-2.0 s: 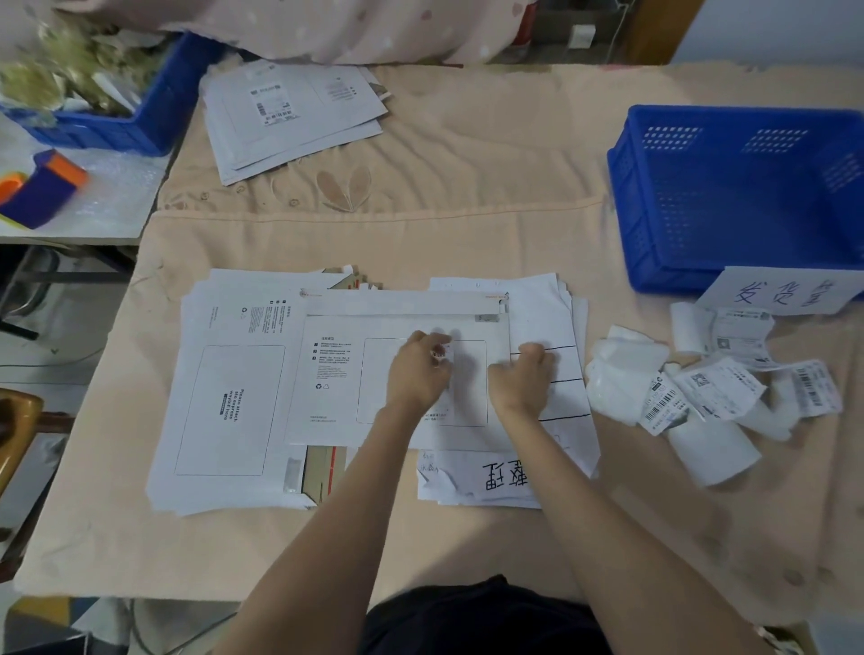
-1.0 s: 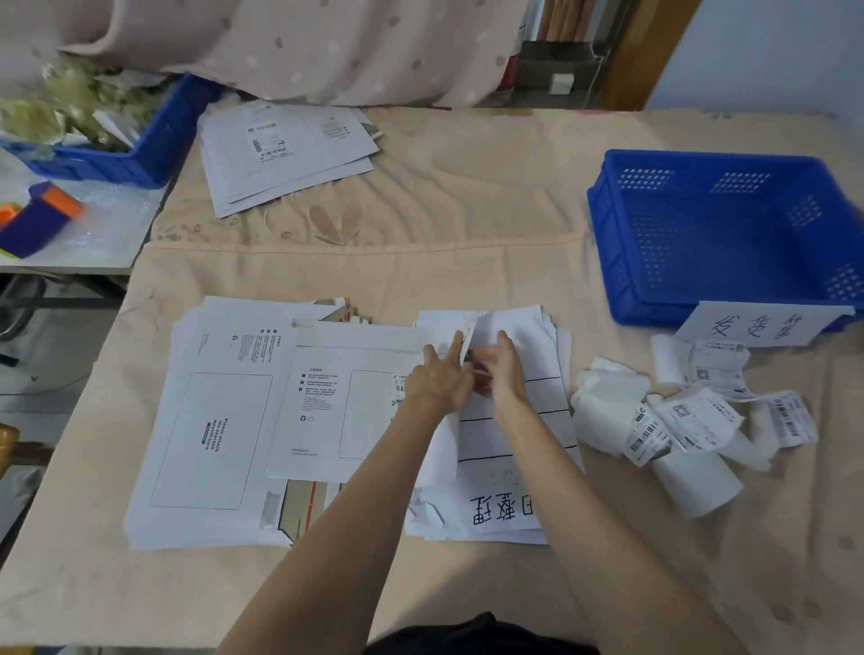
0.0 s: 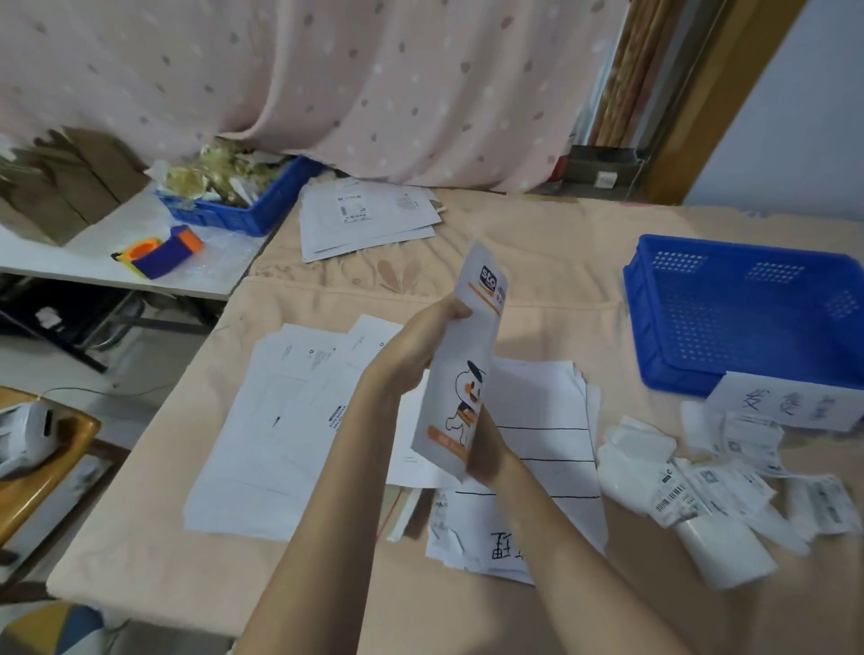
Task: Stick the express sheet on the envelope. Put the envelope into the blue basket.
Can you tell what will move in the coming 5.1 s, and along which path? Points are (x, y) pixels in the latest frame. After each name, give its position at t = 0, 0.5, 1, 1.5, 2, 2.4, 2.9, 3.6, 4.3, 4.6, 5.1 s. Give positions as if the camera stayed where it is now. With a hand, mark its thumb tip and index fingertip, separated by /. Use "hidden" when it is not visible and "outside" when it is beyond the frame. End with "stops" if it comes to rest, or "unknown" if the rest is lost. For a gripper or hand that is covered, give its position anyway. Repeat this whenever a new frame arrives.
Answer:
white and orange express envelope with label: (456, 365) (431, 367) (434, 358) (483, 411) (566, 405) (742, 343) (772, 314) (732, 336) (744, 335) stops
white envelope with brown flap: (358, 405) (400, 476) (415, 473) (391, 413) stops
left hand: (466, 312)/(480, 322) (425, 318)/(443, 329) (407, 307)/(424, 309) (421, 395)/(410, 381) (494, 367)/(478, 367) (660, 307)/(651, 301) (720, 301)/(701, 274) (676, 322)/(659, 293) (719, 309)/(700, 298) (730, 284)/(720, 279) (576, 322)/(564, 312)
right hand: (452, 390)/(433, 407) (477, 423)/(486, 414) (500, 389)/(485, 413) (569, 411)/(602, 412) (672, 408)/(708, 413) outside outside (815, 349)/(846, 338) (816, 332)/(835, 324) (840, 308)/(850, 304) (695, 323)/(692, 317)

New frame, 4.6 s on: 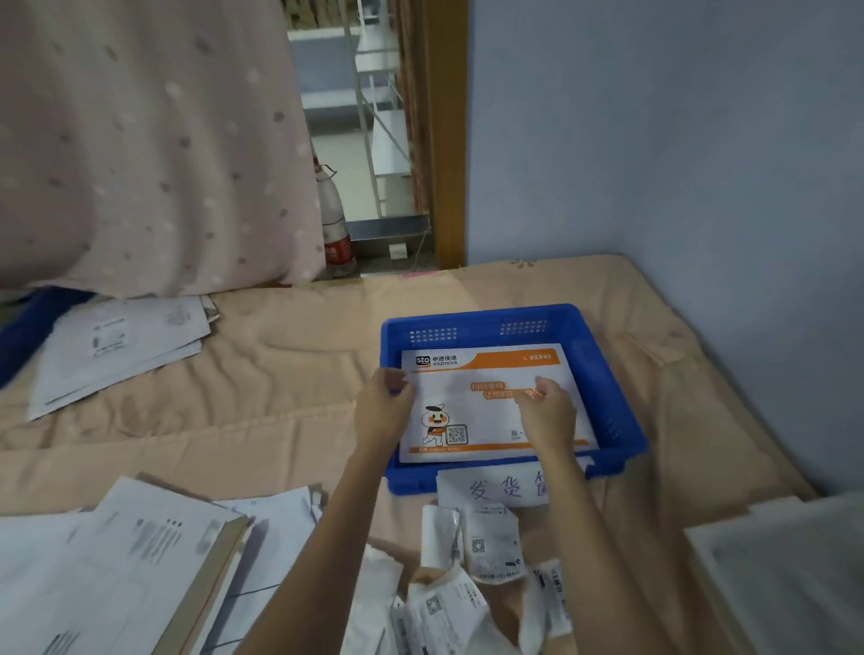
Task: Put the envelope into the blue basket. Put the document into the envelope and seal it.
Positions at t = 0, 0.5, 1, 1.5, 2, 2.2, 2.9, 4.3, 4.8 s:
white envelope with brown flap: (121, 581) (121, 581) (121, 581) (161, 625) (161, 614) (142, 612) (106, 622) (68, 642) (84, 620)
left hand: (408, 383)/(405, 376) (220, 479)/(216, 465) (10, 608)/(16, 588) outside/(29, 645) (44, 643)/(42, 599) (88, 649)/(69, 563) (35, 631)/(60, 548) (9, 631)/(28, 536) outside/(33, 552)
right hand: (516, 384)/(535, 372) (351, 449)/(361, 436) (187, 568)/(206, 549) outside (153, 624)/(163, 616) (150, 608)/(182, 589) (116, 593)/(122, 567) unknown

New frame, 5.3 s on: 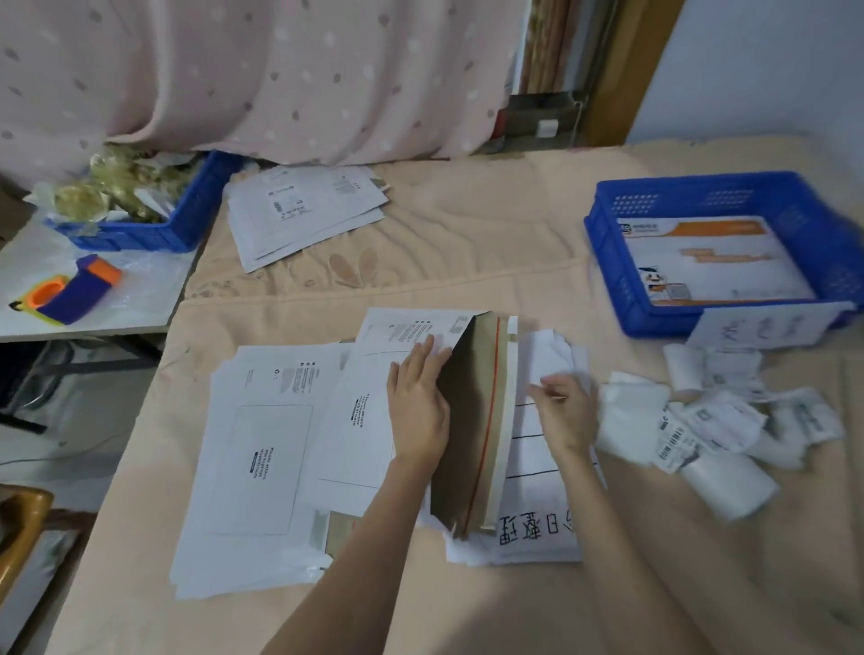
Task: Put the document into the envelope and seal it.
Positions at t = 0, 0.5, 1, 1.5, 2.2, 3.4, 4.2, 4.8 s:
white envelope with brown flap: (398, 416) (405, 422) (400, 416) (341, 411) (335, 417) (337, 421) (344, 416) (345, 413)
paper document with black lines and handwriting: (533, 452) (540, 447) (540, 438) (529, 370) (496, 399) (448, 384) (438, 394) (433, 390)
left hand: (419, 396)/(444, 349) (425, 399)/(452, 359) (420, 387)/(442, 347) (359, 381)/(377, 340) (353, 383)/(367, 343) (365, 391)/(380, 343) (374, 382)/(386, 335) (372, 381)/(387, 332)
right hand: (530, 387)/(537, 383) (553, 439)/(594, 412) (584, 407)/(595, 391) (604, 366)/(597, 350) (551, 365)/(544, 360) (480, 381)/(481, 371) (462, 395)/(466, 375) (463, 394)/(469, 374)

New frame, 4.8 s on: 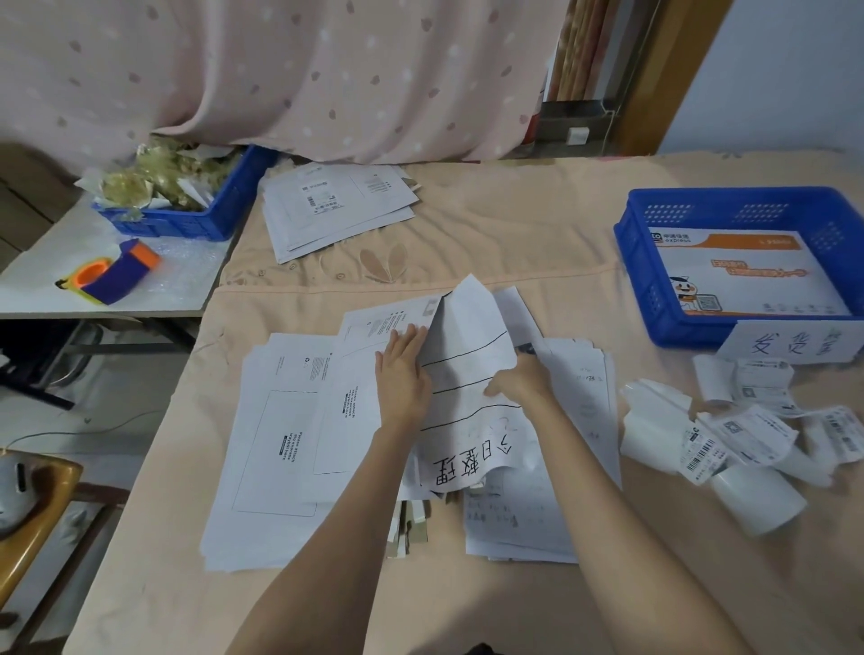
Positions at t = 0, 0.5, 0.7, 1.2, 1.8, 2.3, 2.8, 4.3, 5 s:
white envelope with brown flap: (375, 402) (382, 399) (388, 400) (404, 402) (403, 402) (405, 402) (405, 381) (461, 409) (463, 412)
paper document with black lines and handwriting: (462, 385) (463, 382) (461, 381) (457, 353) (450, 362) hidden hidden hidden hidden
left hand: (402, 373)/(419, 326) (411, 365)/(426, 321) (416, 367)/(430, 321) (426, 365)/(438, 319) (424, 366)/(434, 323) (442, 343)/(429, 323) (426, 288)/(397, 243) (404, 353)/(381, 329) (427, 377)/(416, 342)
right hand: (490, 391)/(498, 372) (471, 391)/(485, 377) (462, 405)/(471, 381) (449, 395)/(439, 395) (449, 400)/(449, 405) (491, 371)/(480, 357) (481, 331)/(474, 319) (517, 347)/(526, 327) (487, 360)/(482, 348)

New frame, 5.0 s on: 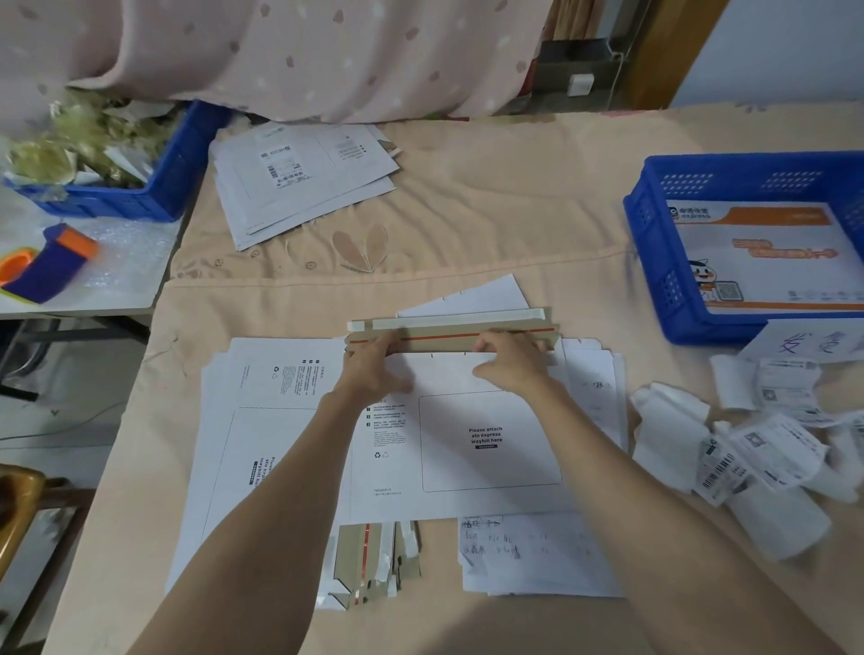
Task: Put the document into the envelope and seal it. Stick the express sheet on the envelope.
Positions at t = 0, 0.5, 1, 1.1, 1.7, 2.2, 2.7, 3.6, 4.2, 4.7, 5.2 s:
white express shipping label: (775, 448) (775, 448) (775, 448) (775, 448) (775, 448) (775, 448) (775, 448) (775, 448) (782, 449) (791, 444) (796, 448)
left hand: (415, 390)/(401, 347) (415, 388)/(394, 368) (410, 387)/(391, 356) (400, 391)/(389, 354) (385, 394)/(377, 365) (363, 414)/(377, 394) (380, 350)/(388, 341) (509, 385)/(526, 360) (644, 421)/(640, 428) (754, 434)/(736, 445) (734, 427)/(739, 430)
right hand: (482, 368)/(476, 353) (491, 357)/(491, 347) (500, 361)/(511, 340) (499, 355)/(502, 319) (469, 376)/(452, 366) (410, 410)/(389, 377) (433, 371)/(411, 348) (535, 367)/(530, 357) (699, 447)/(724, 429) (748, 455)/(754, 450) (750, 435)/(762, 436)

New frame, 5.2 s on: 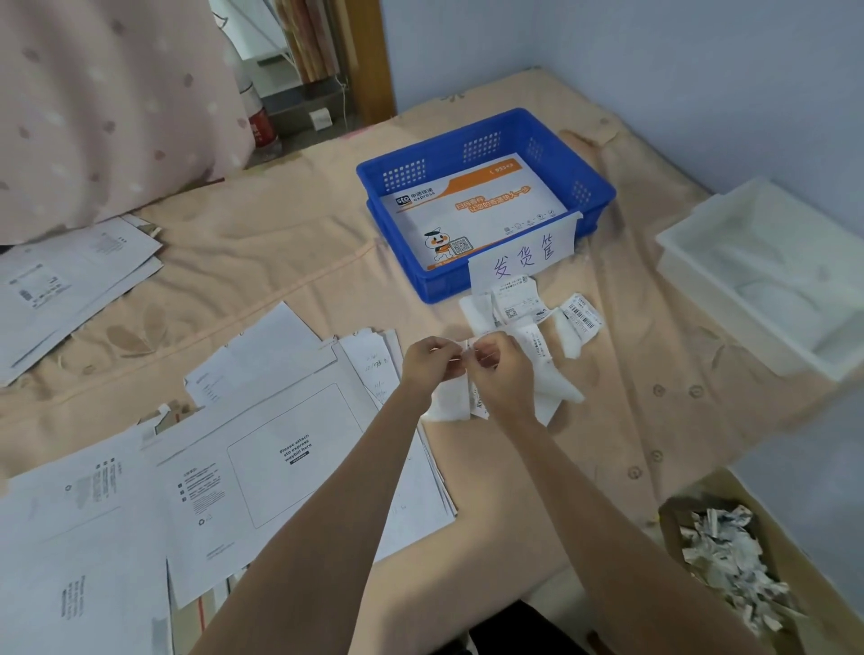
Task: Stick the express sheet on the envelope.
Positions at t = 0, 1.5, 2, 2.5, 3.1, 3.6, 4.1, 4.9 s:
white express shipping label: (520, 346) (438, 327) (451, 318) (450, 319) (439, 319) (433, 323) (426, 325) (424, 323)
left hand: (458, 352)/(460, 353) (395, 335)/(401, 333) (400, 331)/(404, 334) (420, 336)/(415, 343) (419, 322)/(419, 336) (416, 337)/(417, 343) (410, 315)/(422, 330) (403, 300)/(417, 316)
right hand: (467, 352)/(475, 349) (476, 357)/(476, 352) (423, 336)/(428, 335) (430, 338)/(431, 335) (429, 336)/(427, 342) (443, 330)/(438, 339) (444, 299)/(444, 318) (435, 301)/(418, 315)

